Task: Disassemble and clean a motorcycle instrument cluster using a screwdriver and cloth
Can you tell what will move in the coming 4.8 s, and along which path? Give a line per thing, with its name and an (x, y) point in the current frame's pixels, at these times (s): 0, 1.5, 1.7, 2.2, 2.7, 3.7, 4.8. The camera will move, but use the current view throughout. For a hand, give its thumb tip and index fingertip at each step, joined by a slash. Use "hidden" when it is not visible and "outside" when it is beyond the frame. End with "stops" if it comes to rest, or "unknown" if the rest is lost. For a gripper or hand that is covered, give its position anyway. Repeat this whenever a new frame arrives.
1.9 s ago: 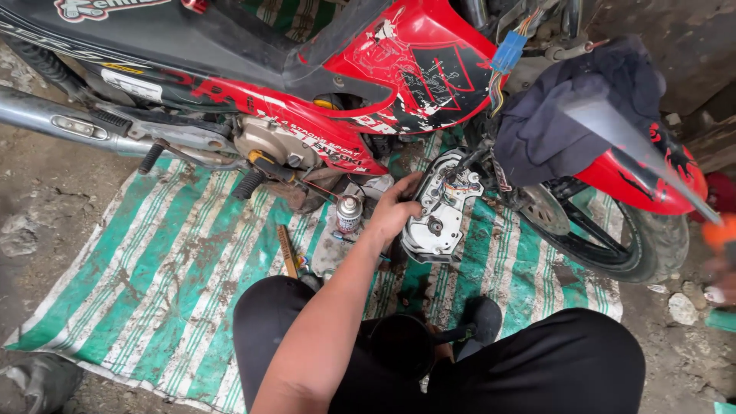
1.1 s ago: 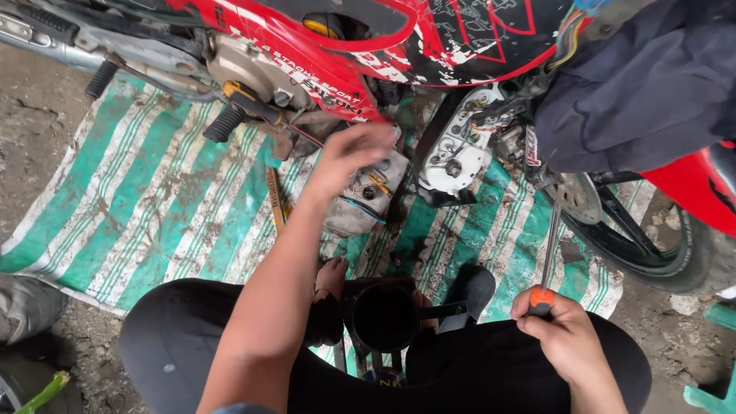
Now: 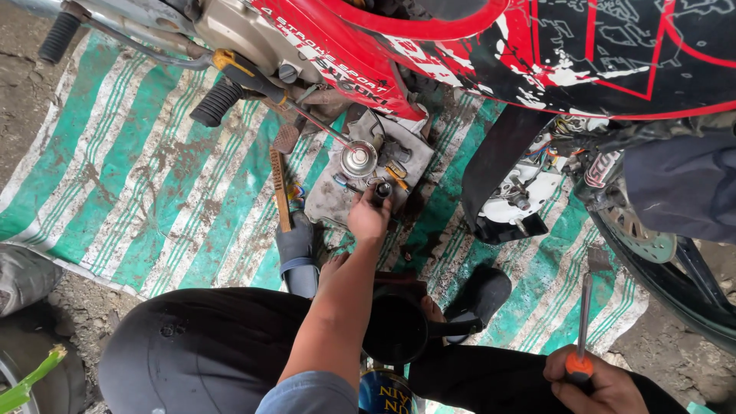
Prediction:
orange and black screwdriver: (582, 343) (546, 343) (545, 345) (539, 346) (533, 344) (540, 333) outside
left hand: (387, 201)/(373, 185) (362, 183)/(359, 184) (356, 181)/(355, 183) (357, 180)/(357, 185) (357, 194)/(360, 196) (362, 188)/(358, 189) outside/(551, 406)
right hand: (561, 389)/(553, 376) (545, 387)/(536, 371) (545, 389)/(536, 374) (539, 389)/(532, 375) (538, 391)/(529, 374) (533, 377)/(532, 373) outside/(565, 395)

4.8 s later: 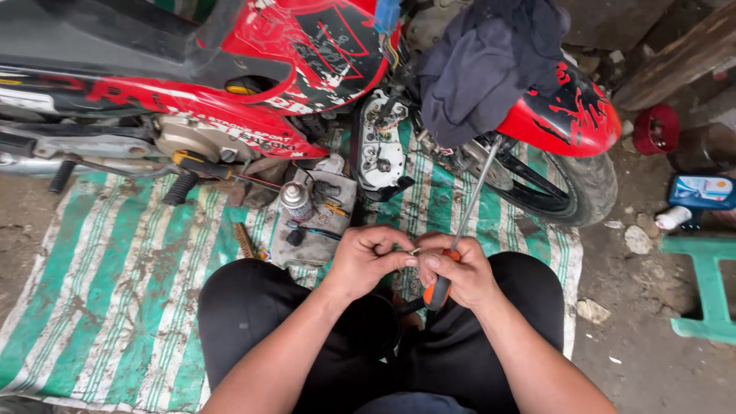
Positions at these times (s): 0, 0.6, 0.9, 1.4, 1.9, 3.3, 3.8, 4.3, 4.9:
small metal screw: (413, 252) (407, 250) (411, 248) (413, 253) (427, 242) (413, 243) (410, 244) hidden hidden
left hand: (416, 264)/(409, 251) (403, 244)/(405, 245) (392, 235)/(383, 252) (409, 256)/(405, 265) (374, 206)/(377, 246) (409, 244)/(405, 218) (405, 240)/(390, 201) (411, 252)/(403, 226) (407, 248)/(405, 223)
right hand: (428, 260)/(417, 243) (418, 254)/(413, 250) (423, 250)/(417, 242) (418, 255)/(415, 249) (434, 241)/(428, 238) (419, 242)/(418, 248) (416, 251)/(413, 236) (417, 250)/(415, 243) (411, 251)/(408, 242)

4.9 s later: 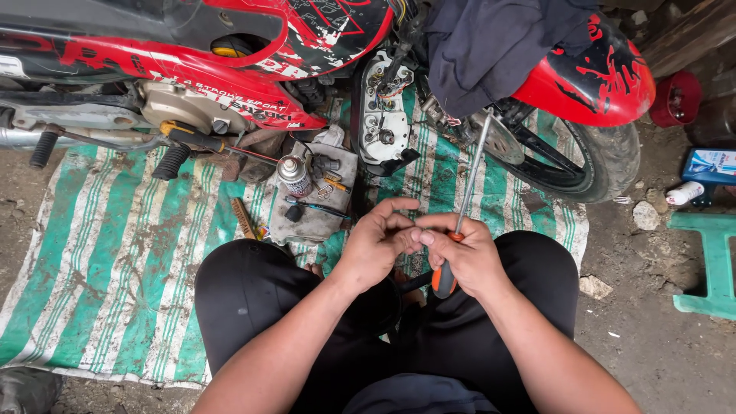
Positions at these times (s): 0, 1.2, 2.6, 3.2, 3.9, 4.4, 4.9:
orange and black screwdriver: (461, 217) (477, 216) (444, 228) (479, 211) (427, 243) (410, 243) (419, 247)
small metal screw: hidden (409, 237) (413, 240) (426, 227) (349, 186) (337, 183) (345, 192)
left hand: (419, 233)/(418, 206) (408, 220)/(422, 217) (411, 233)/(420, 223) (415, 216)/(423, 223) (339, 181)/(346, 181) (325, 173)/(335, 180) (342, 184)/(345, 187)
right hand: (424, 236)/(421, 226) (444, 228)/(434, 221) (420, 253)/(421, 243) (435, 233)/(442, 224) (433, 273)/(428, 234) (428, 272)/(416, 248) (431, 274)/(433, 253)

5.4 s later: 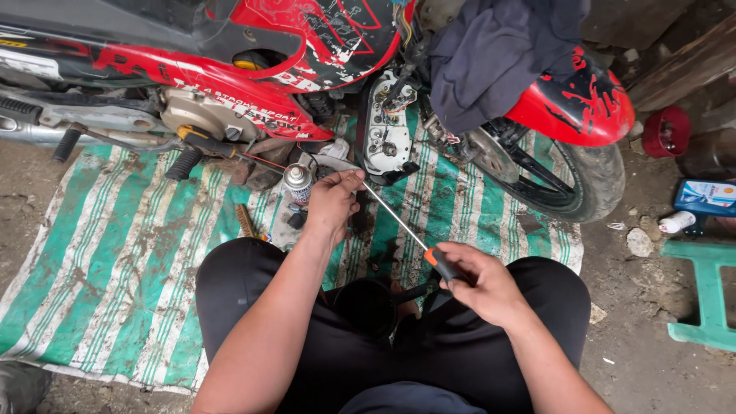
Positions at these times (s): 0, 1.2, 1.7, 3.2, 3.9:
orange and black screwdriver: (422, 244) (457, 214) (466, 224) (375, 162) (354, 159)
white and black instrument cluster: (388, 127) (397, 128) (391, 134) (313, 144) (320, 142)
small metal screw: (362, 182) (395, 151) hidden hidden hidden
left hand: (363, 172)/(363, 175) (396, 177)/(372, 144) (384, 175)/(368, 159) (280, 144)/(274, 139) (294, 148)/(283, 141)
right hand: (450, 287)/(439, 247) (488, 251)/(480, 224) (499, 264)/(492, 238) (433, 194)/(417, 164) (405, 199)/(391, 147)

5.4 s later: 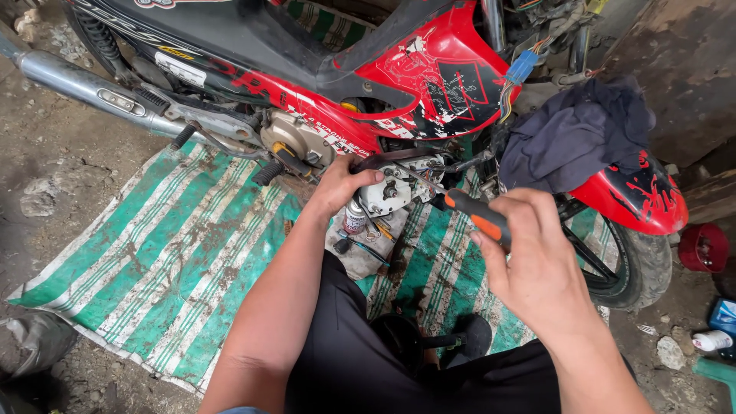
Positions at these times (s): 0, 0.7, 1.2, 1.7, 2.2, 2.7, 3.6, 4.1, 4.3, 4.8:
right hand: (479, 234)/(493, 202) (498, 222)/(515, 214) (493, 235)/(523, 192) (504, 216)/(527, 201) (488, 236)/(533, 194) (499, 236)/(517, 207) (499, 228)/(513, 204) (504, 223)/(519, 212) (494, 243)/(511, 203) (497, 236)/(505, 207)

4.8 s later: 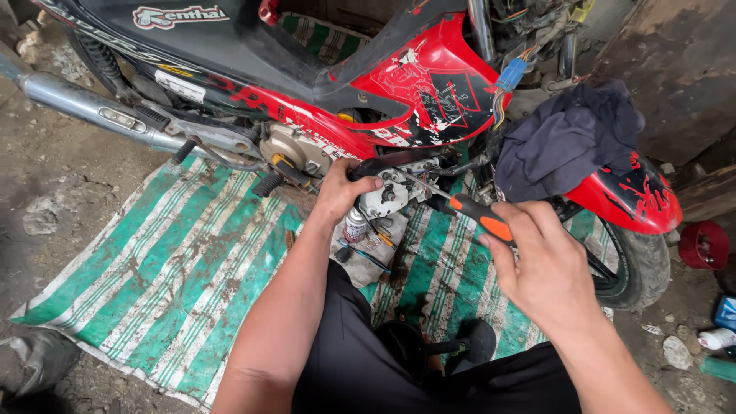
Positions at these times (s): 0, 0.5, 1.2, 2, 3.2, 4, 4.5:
orange and black screwdriver: (452, 200) (452, 194) (455, 195) (570, 255) (506, 298) (481, 317) (476, 316)
white and black instrument cluster: (397, 184) (397, 185) (398, 184) (414, 198) (446, 188) stops
left hand: (381, 183)/(365, 170) (382, 182)/(366, 171) (384, 181)/(366, 170) (391, 209)/(380, 206) (375, 262)/(379, 257) (406, 249)/(405, 238) (407, 256)/(414, 245)
right hand: (487, 236)/(494, 207) (489, 226)/(502, 199) (488, 226)/(505, 205) (653, 299)/(657, 262) (506, 333)/(510, 342) (494, 345)/(497, 334) (491, 343)/(494, 328)

